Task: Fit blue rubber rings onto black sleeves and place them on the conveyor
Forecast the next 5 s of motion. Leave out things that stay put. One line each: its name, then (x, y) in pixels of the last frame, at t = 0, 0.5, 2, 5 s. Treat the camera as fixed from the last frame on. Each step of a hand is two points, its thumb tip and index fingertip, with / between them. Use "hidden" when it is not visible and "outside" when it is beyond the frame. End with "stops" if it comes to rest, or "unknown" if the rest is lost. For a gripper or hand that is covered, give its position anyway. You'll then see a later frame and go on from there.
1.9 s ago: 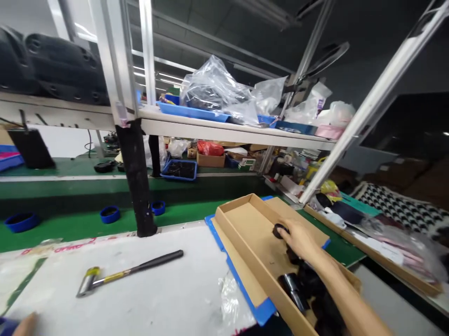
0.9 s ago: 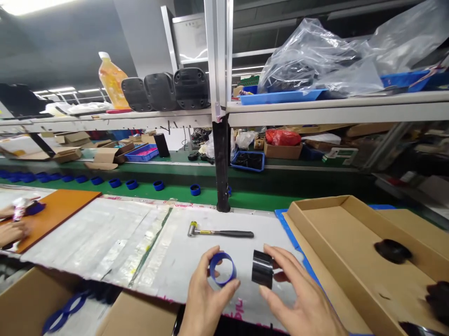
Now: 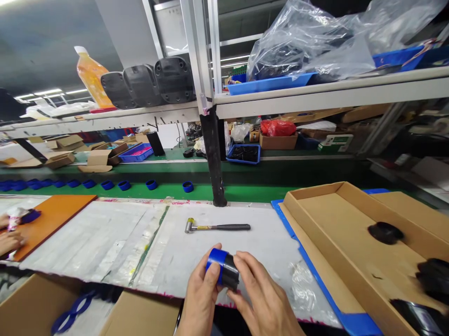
left hand: (214, 259)/(218, 245) (219, 258)/(226, 247) (218, 255)/(218, 235) outside
right hand: (237, 288)/(234, 258) (238, 288)/(236, 264) (207, 255)/(204, 231) unknown

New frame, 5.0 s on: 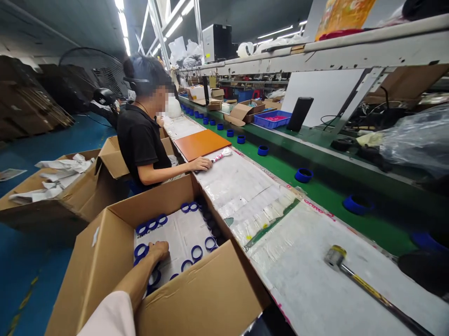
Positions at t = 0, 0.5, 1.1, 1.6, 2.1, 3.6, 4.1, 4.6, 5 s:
blue rubber ring: hidden (184, 233) outside outside outside hidden hidden hidden hidden
left hand: (178, 241)/(175, 240) (185, 230)/(181, 223) outside outside outside outside outside outside (331, 297)/(335, 282)

